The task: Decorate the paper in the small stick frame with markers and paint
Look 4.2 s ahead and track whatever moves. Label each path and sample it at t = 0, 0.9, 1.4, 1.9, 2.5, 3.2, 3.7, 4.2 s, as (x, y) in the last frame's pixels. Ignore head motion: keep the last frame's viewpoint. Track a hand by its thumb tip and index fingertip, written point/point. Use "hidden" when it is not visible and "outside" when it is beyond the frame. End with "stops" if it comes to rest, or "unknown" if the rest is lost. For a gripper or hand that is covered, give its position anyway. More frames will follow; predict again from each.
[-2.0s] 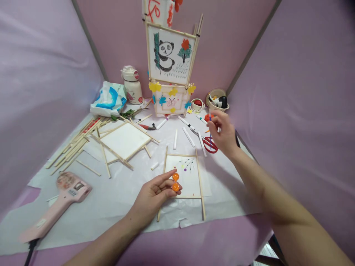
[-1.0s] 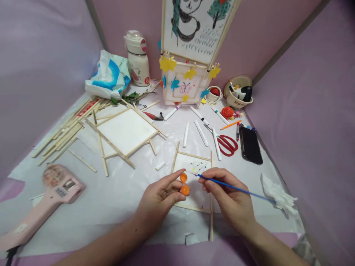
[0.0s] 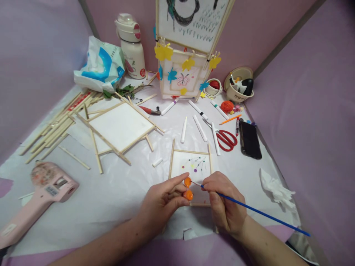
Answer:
blue paintbrush: (250, 208) (268, 203) (229, 168) (227, 167) (226, 167) (232, 171) (250, 209) (249, 184)
right hand: (211, 194)/(204, 190) (222, 187)/(217, 183) (211, 169)/(204, 170) (210, 167)/(203, 170) (208, 167)/(202, 169) (213, 169)/(206, 171) (213, 197)/(204, 193) (220, 178)/(212, 176)

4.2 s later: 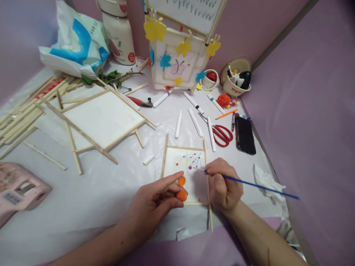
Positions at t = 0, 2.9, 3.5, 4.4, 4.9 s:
blue paintbrush: (247, 183) (247, 188) (223, 171) (224, 172) (251, 214)
right hand: (216, 177)/(208, 175) (212, 177)/(205, 176) (203, 170)/(197, 171) (204, 170)/(198, 171) (210, 199)/(201, 196)

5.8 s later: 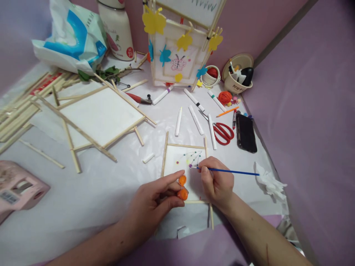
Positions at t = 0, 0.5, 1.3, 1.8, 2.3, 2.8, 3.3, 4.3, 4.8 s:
blue paintbrush: (226, 171) (224, 169) (240, 178) (254, 213) (248, 184) (227, 169) (224, 168) (259, 219) (269, 210)
right hand: (204, 169)/(199, 172) (203, 168)/(197, 171) (211, 173)/(204, 174) (214, 199)/(203, 195) (213, 175)/(206, 176) (206, 168)/(200, 170) (206, 168)/(199, 171) (218, 204)/(206, 200) (220, 187)/(212, 185)

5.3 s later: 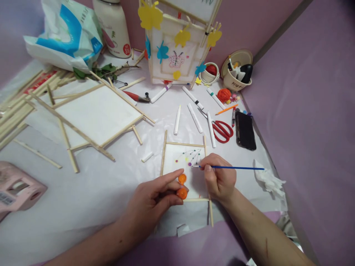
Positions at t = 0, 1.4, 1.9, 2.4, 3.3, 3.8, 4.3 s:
blue paintbrush: (228, 168) hidden (252, 210) (259, 183) (226, 164) stops

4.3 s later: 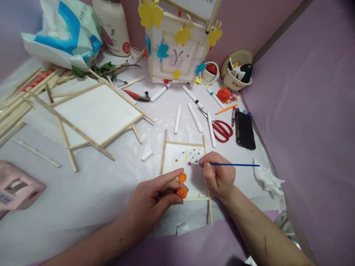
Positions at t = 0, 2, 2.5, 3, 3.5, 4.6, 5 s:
blue paintbrush: (226, 164) (262, 184) (226, 156) (225, 157) (224, 158) (260, 194) (243, 179)
right hand: (206, 164)/(201, 166) (229, 173)/(219, 172) (207, 158)/(201, 162) (206, 158)/(200, 162) (204, 158)/(199, 161) (225, 184)/(215, 182) unknown

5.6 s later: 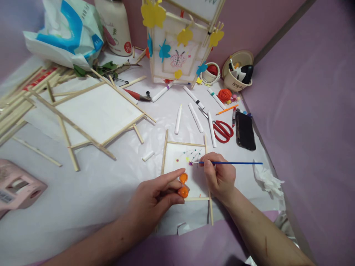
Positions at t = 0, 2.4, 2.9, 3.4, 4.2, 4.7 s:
blue paintbrush: (227, 163) (258, 183) (227, 160) (225, 160) (245, 170) (256, 205)
right hand: (206, 162)/(201, 165) (221, 174)/(213, 174) (206, 160)/(201, 163) (205, 160)/(201, 163) (215, 166)/(210, 168) (215, 194)/(207, 200)

